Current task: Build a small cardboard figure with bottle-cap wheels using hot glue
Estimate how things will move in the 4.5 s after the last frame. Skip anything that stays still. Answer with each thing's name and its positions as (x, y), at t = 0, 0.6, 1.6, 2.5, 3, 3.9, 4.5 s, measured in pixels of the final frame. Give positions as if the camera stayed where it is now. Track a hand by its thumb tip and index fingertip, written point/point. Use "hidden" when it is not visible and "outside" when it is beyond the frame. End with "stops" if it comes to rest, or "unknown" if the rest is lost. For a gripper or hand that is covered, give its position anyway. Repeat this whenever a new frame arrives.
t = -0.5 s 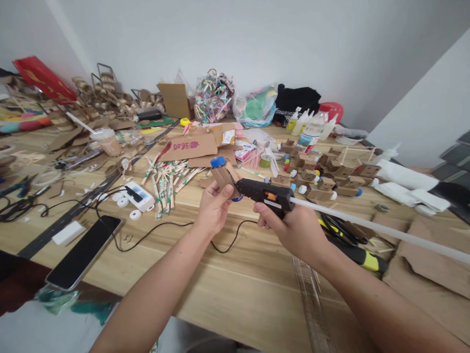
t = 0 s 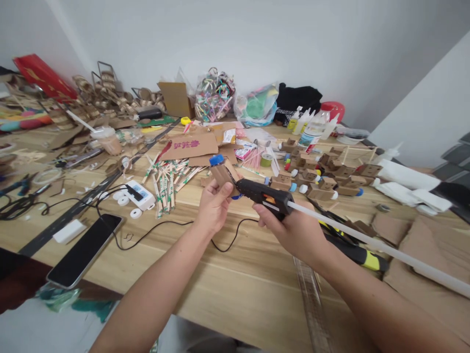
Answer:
black hot glue gun: (267, 197) (266, 198) (266, 200) (264, 200) (264, 201) (289, 182) (285, 186)
folded cardboard body piece: (223, 176) (222, 175) (220, 174) (218, 173) (218, 173) (232, 181) (239, 184)
cardboard base with two blue bottle caps: (227, 176) (225, 176) (222, 175) (220, 174) (220, 174) (234, 182) (241, 186)
left hand: (233, 181)/(231, 177) (231, 179)/(229, 176) (228, 176)/(227, 174) (224, 175)/(223, 171) (227, 173)/(222, 170) (237, 185)/(237, 180) (248, 190)/(241, 186)
right hand: (250, 203)/(260, 221) (249, 202)/(256, 219) (249, 204)/(262, 225) (250, 204)/(264, 222) (248, 207)/(261, 222) (264, 190)/(258, 200) (262, 194)/(248, 195)

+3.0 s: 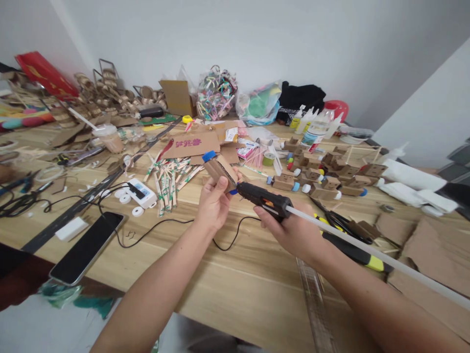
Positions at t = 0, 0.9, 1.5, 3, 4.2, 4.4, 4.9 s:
black hot glue gun: (267, 200) (294, 181) (290, 185) (296, 184) (282, 191) (280, 191) (287, 191)
folded cardboard body piece: (221, 172) (236, 179) (243, 183) (251, 188) stops
cardboard base with two blue bottle caps: (223, 173) (238, 180) (245, 184) (253, 189) stops
left hand: (230, 171)/(225, 169) (241, 183)/(240, 179) (252, 188)/(245, 184) (259, 194)/(250, 187) (264, 194)/(254, 193) (262, 193)/(252, 189) (262, 191)/(250, 183)
right hand: (251, 206)/(264, 221) (269, 188)/(262, 199) (267, 192)/(252, 194) (264, 191)/(257, 190) (255, 196)/(257, 190) (255, 197)/(256, 191) (259, 196)/(259, 188)

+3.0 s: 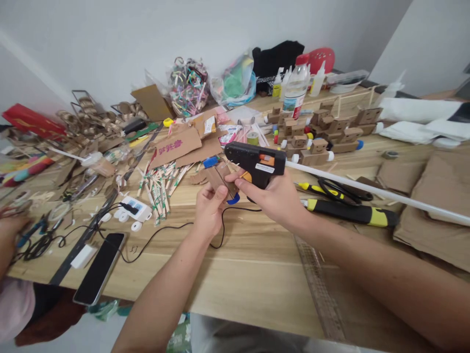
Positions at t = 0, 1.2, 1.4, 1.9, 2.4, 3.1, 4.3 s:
black hot glue gun: (261, 164) (254, 173) (253, 174) (258, 172) (260, 165) (258, 167) (264, 170)
right hand: (232, 179)/(227, 180) (230, 186)/(228, 179) (231, 186)/(228, 181) (231, 185)/(229, 177) (231, 182)/(230, 172) (230, 180)/(228, 170) (230, 183)/(228, 179)

